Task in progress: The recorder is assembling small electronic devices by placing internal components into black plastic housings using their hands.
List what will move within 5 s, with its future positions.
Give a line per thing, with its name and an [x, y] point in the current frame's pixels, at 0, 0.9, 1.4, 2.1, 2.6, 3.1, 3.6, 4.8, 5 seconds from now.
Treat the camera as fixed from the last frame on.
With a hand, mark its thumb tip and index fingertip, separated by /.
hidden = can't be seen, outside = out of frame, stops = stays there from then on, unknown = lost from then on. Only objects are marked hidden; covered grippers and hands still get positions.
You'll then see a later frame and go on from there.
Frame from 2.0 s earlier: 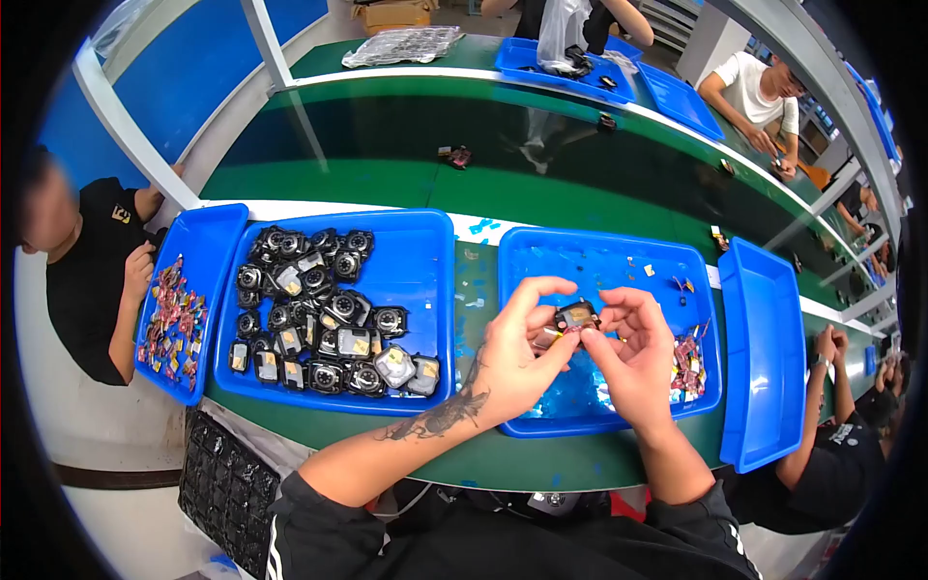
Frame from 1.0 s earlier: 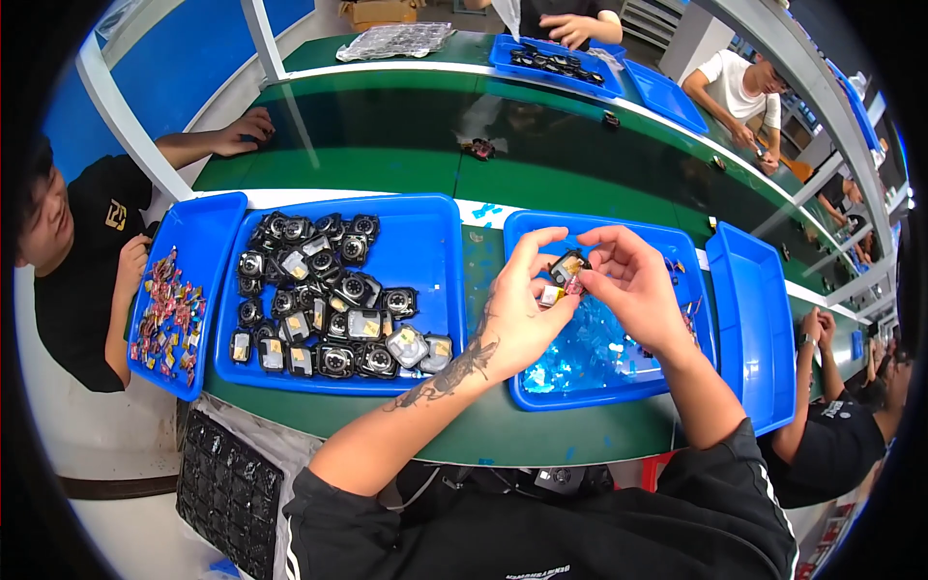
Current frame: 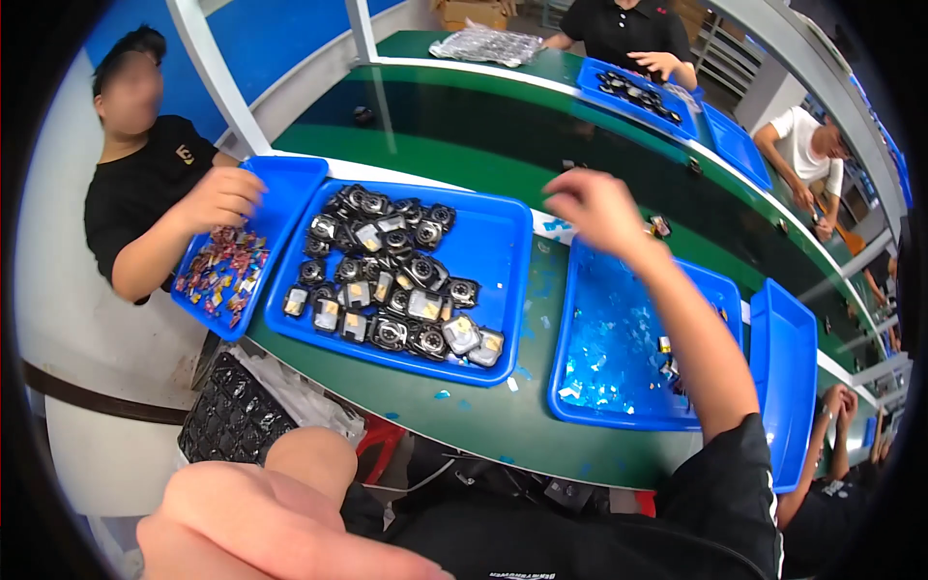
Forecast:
black plastic housing: hidden [545, 252] [547, 267] [507, 296] hidden hidden hidden hidden hidden
small red circuit board with wires: hidden hidden hidden [666, 310] hidden hidden hidden [606, 318] [605, 324]
left hand: outside [553, 248]/[548, 242] [563, 268]/[565, 266] [544, 305]/[555, 282] [630, 355]/[629, 346] [645, 348]/[641, 344] [640, 339]/[636, 330] [608, 312]/[609, 311] [590, 325]/[591, 325]
right hand: [555, 201]/[552, 189] [561, 265]/[565, 276] [710, 318]/[720, 309] [673, 295]/[673, 279] [645, 329]/[634, 314] [651, 333]/[653, 331] [644, 344]/[651, 343] [654, 304]/[651, 290] [598, 312]/[589, 300]

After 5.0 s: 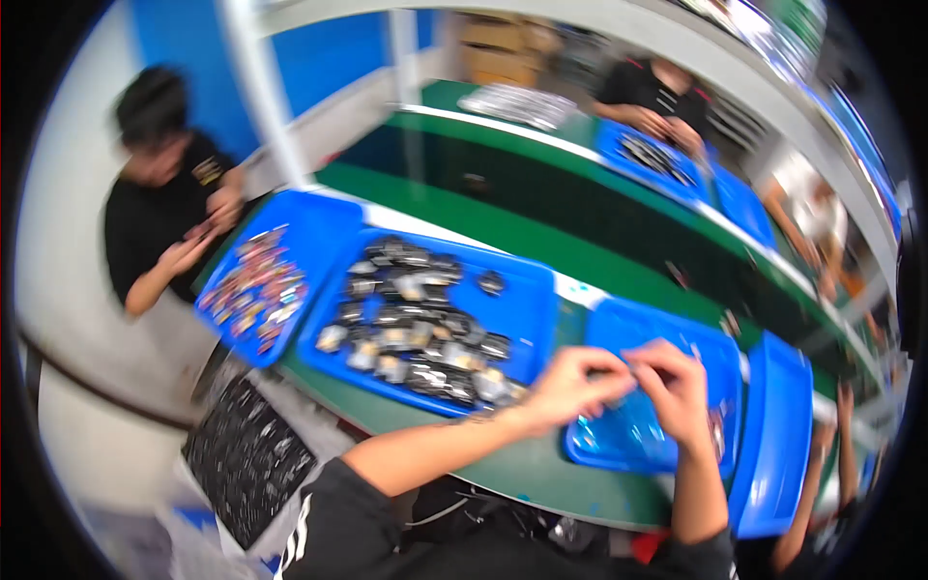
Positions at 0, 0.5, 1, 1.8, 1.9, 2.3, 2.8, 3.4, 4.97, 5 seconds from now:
black plastic housing: hidden [589, 314] [669, 335] [669, 340] [669, 331] [655, 335] [627, 343] [648, 350] [699, 291] [707, 299]
small red circuit board with wires: [672, 368] [624, 376] [659, 377] [652, 370] [658, 364] [647, 367] [626, 374] [654, 372] [689, 298] [699, 306]
left hand: [629, 382]/[628, 383] [604, 336]/[604, 311] [628, 366]/[639, 330] [629, 361]/[643, 336] [632, 356]/[645, 328] [649, 367]/[667, 354] [624, 384]/[639, 369] [623, 379]/[623, 372] [535, 298]/[537, 276] [523, 295]/[523, 270]
right hand: [636, 371]/[630, 360] [641, 374]/[639, 364] [640, 365]/[646, 355] [641, 360]/[661, 361] [646, 352]/[665, 350] [670, 362]/[674, 360] [651, 369]/[658, 364] [639, 372]/[648, 368] [709, 304]/[720, 288] [710, 307]/[720, 292]

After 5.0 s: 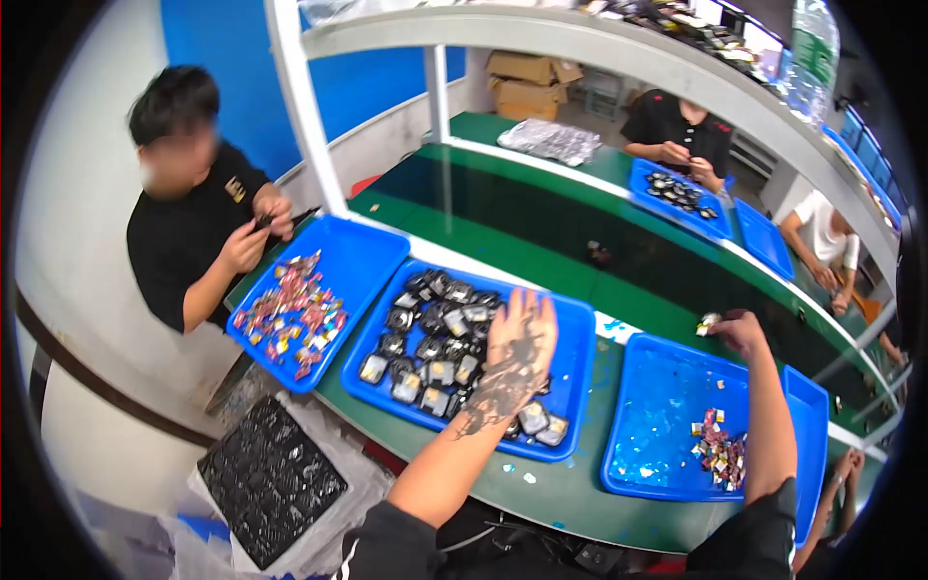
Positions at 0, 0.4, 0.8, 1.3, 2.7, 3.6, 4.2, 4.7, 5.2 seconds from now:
black plastic housing: [710, 322] [748, 329] stops
black plastic housing: hidden hidden [572, 315] [594, 339] [630, 391] [635, 392] [635, 385] [638, 393] [654, 387]
small red circuit board with wires: [703, 329] [748, 334] stops
small red circuit board with wires: hidden hidden hidden [720, 403] [651, 418] [652, 417] [654, 426] [639, 423] [651, 419]
left hand: [533, 329]/[533, 305] [535, 337]/[528, 326] [555, 291]/[583, 308] [603, 358]/[607, 313] [641, 430]/[642, 420] [648, 420]/[650, 417] [633, 400]/[640, 360] [633, 410]/[640, 384] [643, 408]/[654, 377]
right hand: [712, 326]/[722, 311] [727, 324]/[738, 321] [721, 410]/[722, 407] [726, 401]/[730, 396] [661, 412]/[667, 404] [664, 418]/[660, 407] [667, 423]/[674, 416] [649, 405]/[655, 396] [657, 404]/[665, 398]

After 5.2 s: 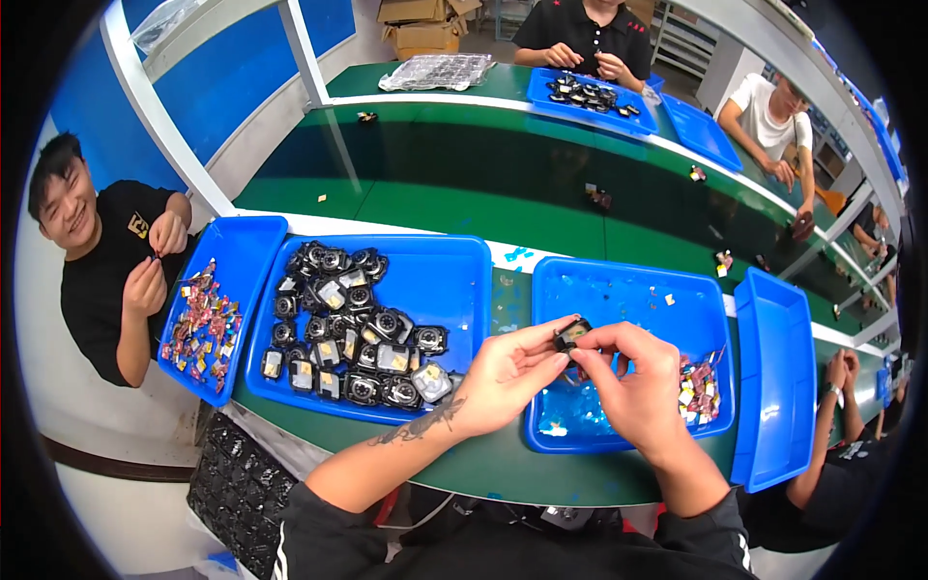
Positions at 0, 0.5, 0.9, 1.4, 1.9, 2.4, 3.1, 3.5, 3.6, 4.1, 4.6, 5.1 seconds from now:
black plastic housing: [571, 333] [573, 339] [576, 348] [540, 307] [537, 321] [533, 335] [526, 310] [530, 343] [512, 336] [601, 219] [625, 232] [625, 232]
black plastic housing: hidden hidden hidden hidden hidden hidden hidden hidden hidden hidden [425, 281] [562, 302]
small red circuit board with wires: [577, 373] [575, 377] [575, 389] [539, 346] [527, 348] [513, 350] [500, 334] [504, 383] [535, 326] [585, 216] [636, 230] [636, 230]
left hand: [563, 360]/[575, 317] [560, 371]/[576, 324] [561, 376]/[578, 332] [538, 333]/[550, 287] [581, 352]/[593, 333] [563, 352]/[574, 343] [551, 336]/[545, 281] [578, 325]/[579, 293] [569, 317]/[561, 279] [351, 289]/[340, 273] [416, 279]/[412, 261] [566, 304]/[570, 271]
right hand: [581, 353]/[588, 345] [575, 358]/[580, 352] [577, 365]/[598, 365] [578, 361]/[586, 345] [604, 330]/[607, 327] [579, 349]/[588, 334] [568, 328]/[585, 297] [584, 316]/[587, 277] [578, 303]/[576, 260] [602, 221]/[612, 205] [662, 303]/[663, 297] [679, 359]/[684, 349]

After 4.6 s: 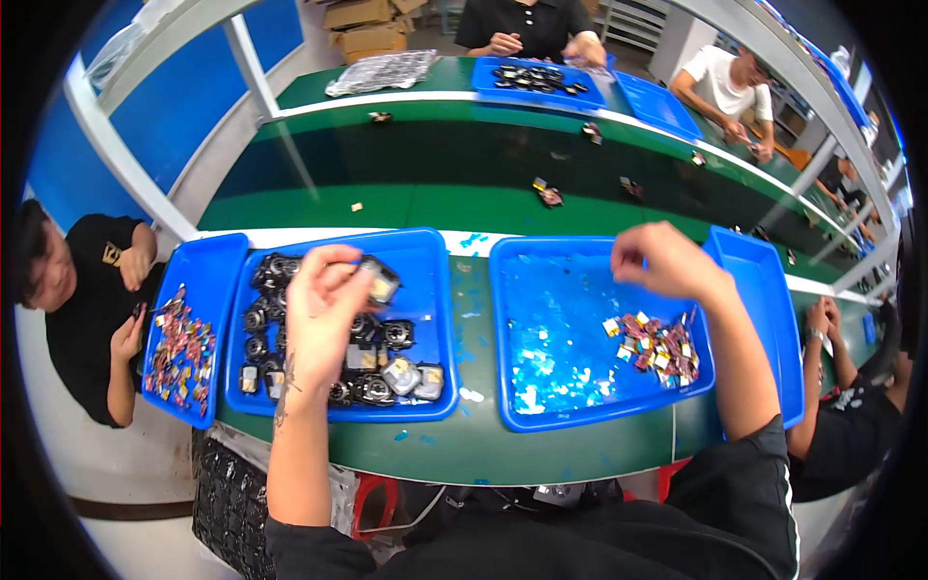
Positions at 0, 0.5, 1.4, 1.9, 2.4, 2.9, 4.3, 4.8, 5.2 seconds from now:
black plastic housing: [377, 280] [518, 283] [506, 314] [510, 324] [504, 325] [510, 325] [530, 322] [487, 312] [533, 317]
small red circuit board with wires: hidden hidden [547, 329] [537, 348] [536, 342] [514, 354] [551, 361] [524, 375] [539, 355]
left hand: [368, 279]/[362, 263] [522, 285]/[522, 252] [536, 345]/[535, 331] [543, 358]/[541, 343] [538, 356]/[533, 345] [538, 357]/[535, 349] [528, 337]/[531, 301] [488, 315]/[486, 288] [528, 338]/[523, 300]
right hand: [620, 271]/[620, 265] [649, 325]/[653, 315] [572, 321]/[570, 311] [543, 331]/[547, 316] [548, 330]/[555, 327] [566, 337]/[571, 332] [557, 342]/[561, 331] [529, 363]/[529, 353] [547, 343]/[550, 330]

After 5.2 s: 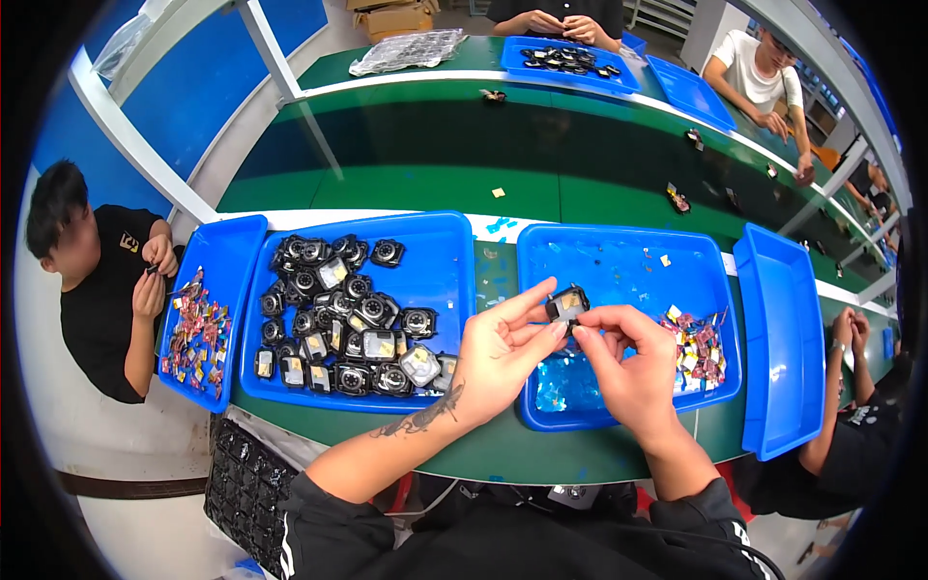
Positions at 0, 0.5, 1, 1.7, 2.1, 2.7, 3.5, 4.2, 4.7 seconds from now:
black plastic housing: [567, 306] [577, 310] [578, 315] [556, 325] [569, 327] [573, 318] [576, 238] [619, 182] [619, 182]
black plastic housing: [387, 252] [387, 252] [387, 252] [387, 252] [387, 252] [387, 252] [387, 252] [386, 256] [429, 239]
small red circuit board with wires: [570, 347] [577, 350] [583, 352] [568, 348] [584, 363] [582, 348] hidden hidden hidden
left hand: [560, 329]/[557, 286] [564, 336]/[577, 302] [559, 329]/[573, 292] [554, 348]/[567, 329] [568, 354]/[573, 342] [563, 351]/[577, 312] [502, 371]/[504, 319] unknown
right hand: [580, 334]/[583, 321] [582, 330]/[585, 323] [596, 328]/[614, 319] [580, 348]/[581, 337] [601, 345]/[604, 342] [588, 342]/[615, 325] [595, 241]/[600, 201] [418, 256]/[411, 228] [458, 242]/[448, 250]

